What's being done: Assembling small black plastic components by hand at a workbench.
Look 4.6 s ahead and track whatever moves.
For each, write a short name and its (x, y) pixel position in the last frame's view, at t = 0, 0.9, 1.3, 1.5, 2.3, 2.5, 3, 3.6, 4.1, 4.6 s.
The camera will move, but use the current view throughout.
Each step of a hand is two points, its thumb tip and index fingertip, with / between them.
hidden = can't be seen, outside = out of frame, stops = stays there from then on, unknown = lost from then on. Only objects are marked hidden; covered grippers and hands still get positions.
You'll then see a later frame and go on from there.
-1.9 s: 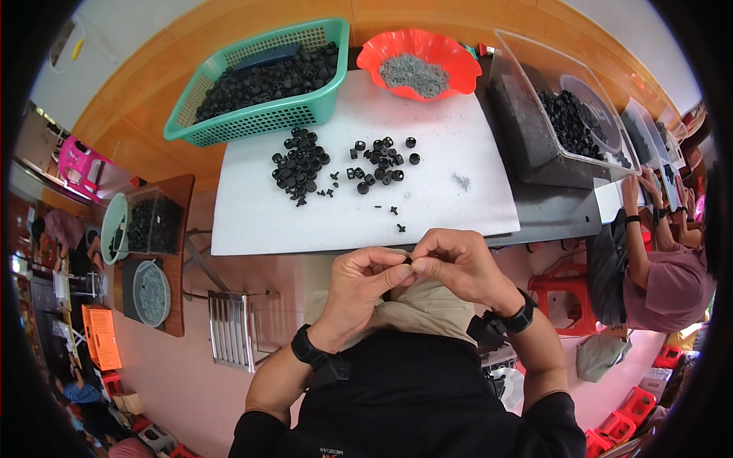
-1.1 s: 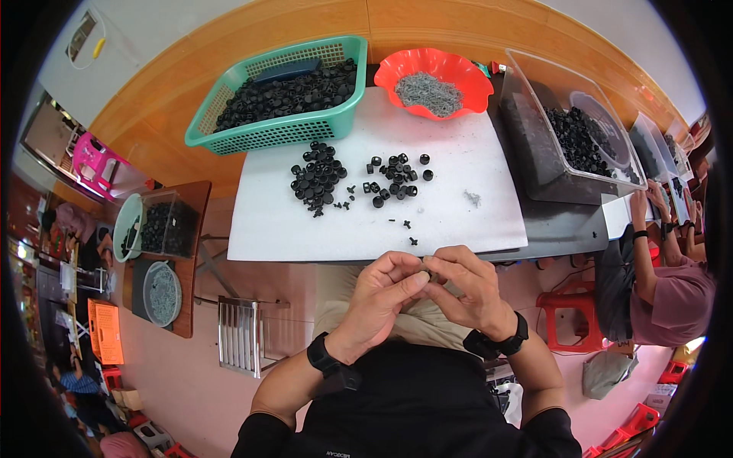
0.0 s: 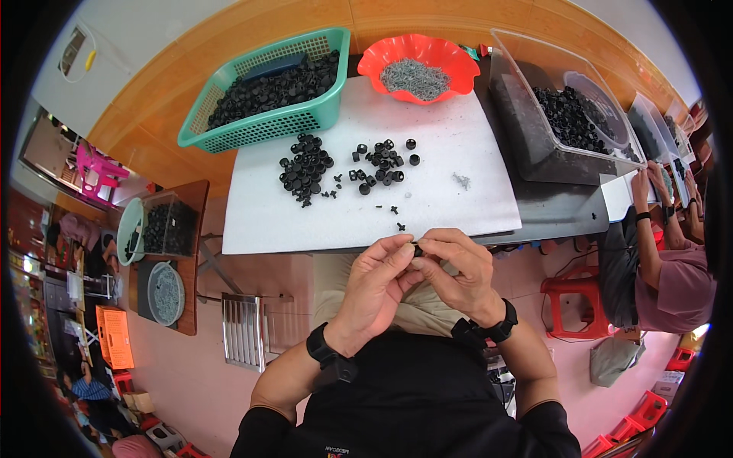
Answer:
black plastic wheel with pin: (417, 248) (445, 236) (451, 233) (438, 229) (423, 229) (424, 230) (412, 235) (413, 240) (420, 243) (421, 245)
small black plastic wheel: hidden (363, 189) (365, 192) (382, 207) (406, 225) (400, 227) (399, 231) (406, 237) (412, 239) (414, 240)
left hand: (403, 249)/(410, 238) (368, 202)/(360, 184) (368, 201)/(362, 187) (384, 215)/(379, 199) (397, 236)/(400, 221) (391, 234)/(394, 219) (385, 235)/(390, 220) (394, 242)/(397, 227) (400, 246)/(402, 232) (404, 247)/(408, 234)
right hand: (418, 259)/(421, 243) (437, 245)/(447, 229) (445, 242)/(452, 227) (434, 238)/(439, 222) (419, 239)/(418, 225) (419, 239)/(423, 222) (409, 245)/(414, 229) (412, 250)/(417, 233) (419, 251)/(423, 232) (421, 252)/(425, 236)

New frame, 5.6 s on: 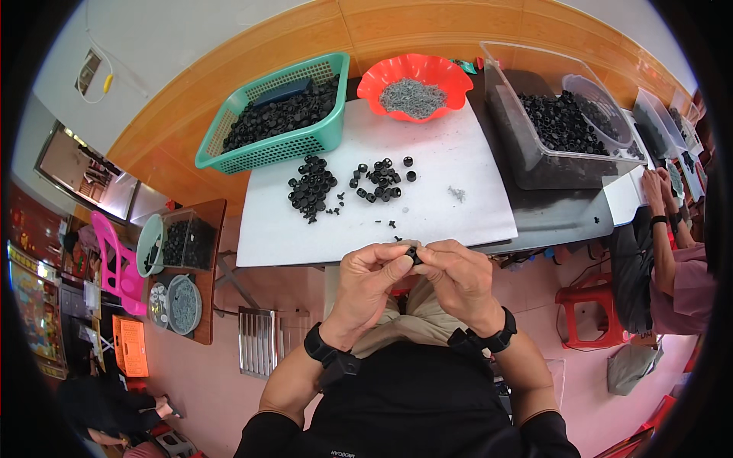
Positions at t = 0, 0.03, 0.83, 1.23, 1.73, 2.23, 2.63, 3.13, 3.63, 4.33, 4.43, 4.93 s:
black plastic wheel with pin: (417, 258) (417, 257) (420, 261) (422, 270) (417, 276) (410, 276) (404, 231) hidden hidden hidden hidden hidden
small black plastic wheel: (411, 253) (412, 253) (414, 258) (419, 268) (414, 275) (406, 276) (400, 232) hidden hidden hidden hidden hidden
left hand: (403, 262)/(408, 249) (403, 261)/(408, 249) (407, 264)/(413, 252) (413, 277)/(417, 267) (407, 281)/(409, 272) (401, 283)/(401, 274) (378, 281)/(381, 276) (358, 287)/(361, 283) (359, 292)/(361, 288) (356, 300)/(359, 296) stops
right hand: (419, 265)/(422, 252) (419, 265)/(422, 252) (420, 265)/(424, 254) (423, 276)/(428, 268) (417, 285)/(413, 264) (407, 288)/(405, 272) (402, 245)/(401, 225) (329, 96)/(331, 77) (433, 172)/(431, 162) (413, 204)/(410, 195) (408, 200)/(405, 192) (400, 204)/(404, 196)

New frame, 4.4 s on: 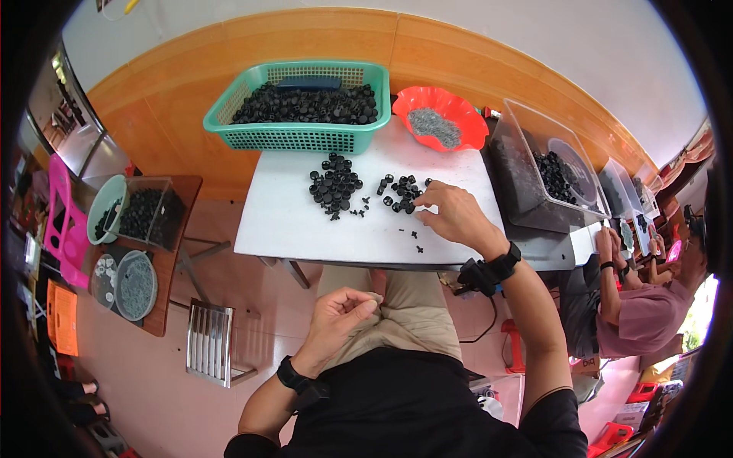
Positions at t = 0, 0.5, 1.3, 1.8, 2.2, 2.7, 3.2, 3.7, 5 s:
small black plastic wheel: hidden (413, 213) (400, 281) (419, 287) (417, 288) (427, 284) (427, 281) (427, 284) (433, 275)
small metal pin: hidden hidden hidden hidden hidden hidden hidden (448, 223) (438, 275)
left hand: (372, 303)/(374, 300) (372, 302)/(375, 297) (390, 283)/(392, 272) (413, 288)/(416, 280) (412, 291)/(415, 282) (421, 288)/(424, 279) (421, 285)/(424, 276) (421, 289)/(424, 280) (423, 280)/(427, 272)
right hand: (423, 217)/(420, 209) (414, 218)/(416, 212) (405, 294)/(404, 281) (472, 231)/(471, 222) (469, 225)/(468, 218) (471, 223)/(470, 220) (467, 229)/(469, 222) (455, 227)/(453, 221) (444, 282)/(441, 269)

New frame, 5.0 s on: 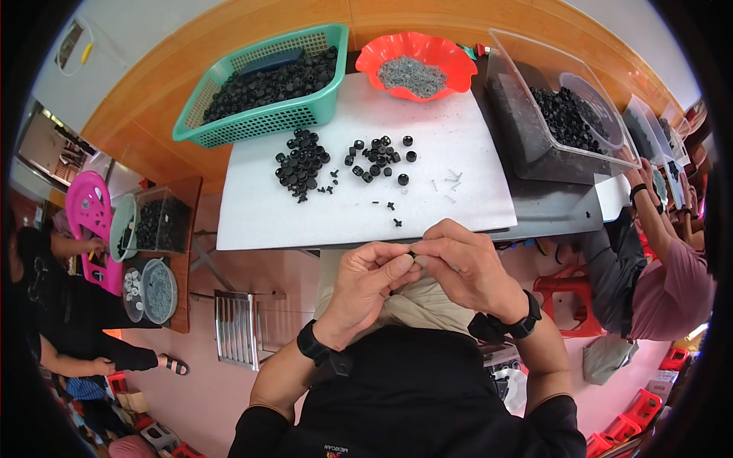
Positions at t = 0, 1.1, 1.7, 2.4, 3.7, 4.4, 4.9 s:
small black plastic wheel: (411, 254) (427, 253) (428, 250) (427, 250) (452, 206) (450, 217) (442, 223)
small metal pin: (415, 255) hidden hidden hidden (443, 206) (443, 219) (433, 223)
small black plastic wheel: hidden hidden hidden hidden (425, 202) (435, 225) (417, 220)
left hand: (401, 260)/(406, 250) (412, 249)/(424, 242) (414, 249)/(427, 239) (415, 247)/(423, 241) (430, 211)/(423, 197) (426, 230)/(429, 219) (403, 221)/(406, 213)
right hand: (424, 262)/(417, 248) (430, 262)/(424, 237) (432, 260)/(432, 244) (429, 258)/(435, 243) (458, 213)/(449, 198) (451, 225)/(446, 206) (439, 232)/(441, 214)

